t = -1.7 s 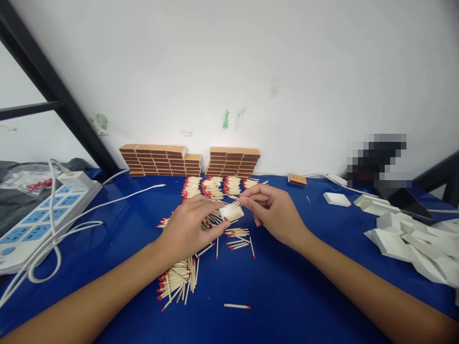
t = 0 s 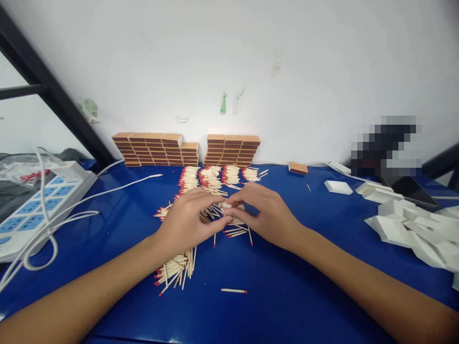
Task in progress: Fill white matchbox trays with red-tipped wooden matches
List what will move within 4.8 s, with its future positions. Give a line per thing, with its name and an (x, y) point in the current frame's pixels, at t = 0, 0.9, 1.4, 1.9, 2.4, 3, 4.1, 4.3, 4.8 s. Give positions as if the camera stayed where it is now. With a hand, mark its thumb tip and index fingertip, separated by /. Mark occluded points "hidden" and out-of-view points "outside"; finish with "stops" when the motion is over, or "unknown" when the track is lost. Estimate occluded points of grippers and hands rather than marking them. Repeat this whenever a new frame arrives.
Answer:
white matchbox tray: (226, 206) (227, 206) (227, 208) (224, 198) stops
small bunch of red-tipped matches: hidden hidden hidden (232, 224) (233, 218) (233, 212) (232, 208) (233, 200) (236, 189)
left hand: (230, 217)/(229, 202) (228, 215)/(227, 197) (228, 220)/(229, 202) (222, 204)/(218, 190) (223, 206)/(219, 192) (222, 205)/(219, 191) stops
right hand: (228, 212)/(229, 207) (234, 204)/(230, 206) (232, 209)/(231, 211) (239, 225)/(245, 221) (240, 216)/(247, 221) (238, 210)/(244, 214) (239, 207)/(237, 211) (242, 197)/(239, 202) (248, 187)/(243, 188)

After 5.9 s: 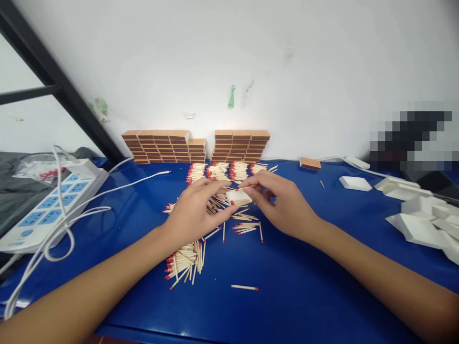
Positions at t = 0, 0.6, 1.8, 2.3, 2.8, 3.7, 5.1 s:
right hand: (247, 188)/(241, 189) (243, 198)/(238, 198) (245, 201)/(243, 201) (249, 194)/(247, 195) (250, 189)/(247, 190) (260, 179)/(256, 176) (260, 184)/(264, 187)

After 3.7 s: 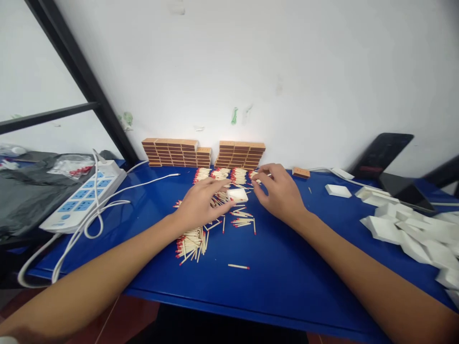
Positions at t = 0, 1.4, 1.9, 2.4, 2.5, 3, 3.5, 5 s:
white matchbox tray: (237, 195) (235, 190) (235, 191) (232, 190) (233, 189) (236, 201) (229, 184) (234, 193)
red-tipped wooden match: hidden (250, 189) (249, 190) (245, 187) (245, 189) (237, 197) hidden hidden
left hand: (235, 202)/(234, 181) (233, 199)/(230, 179) (233, 198)/(230, 179) (232, 196)/(227, 178) (232, 196)/(227, 178) (237, 206)/(236, 186) (231, 192)/(225, 182) (234, 203)/(232, 188)
right hand: (256, 182)/(253, 180) (257, 188)/(260, 191) (255, 189)/(257, 191) (253, 190)/(249, 188) (253, 189)/(252, 192) (241, 198)/(242, 201) (252, 190)/(253, 192) (244, 191)/(247, 193)

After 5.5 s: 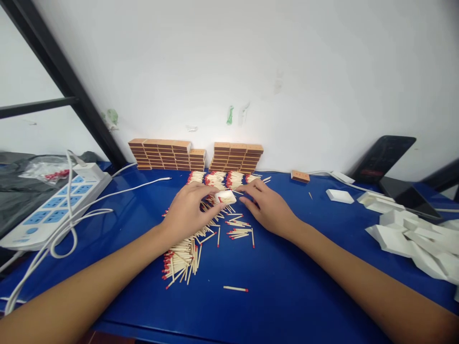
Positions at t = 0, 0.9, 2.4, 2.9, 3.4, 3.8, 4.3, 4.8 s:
white matchbox tray: (225, 198) (225, 197) (223, 187) (223, 192) (220, 190) (224, 193) (237, 215) (243, 222)
left hand: (224, 204)/(221, 192) (225, 202)/(220, 192) (222, 195)/(217, 185) (222, 199)/(218, 188) (220, 197)/(215, 186) (225, 202)/(219, 190) (234, 222)/(234, 207) (237, 232)/(241, 216)
right hand: (242, 197)/(237, 191) (242, 194)/(244, 195) (240, 199)/(241, 199) (241, 202)/(244, 204) stops

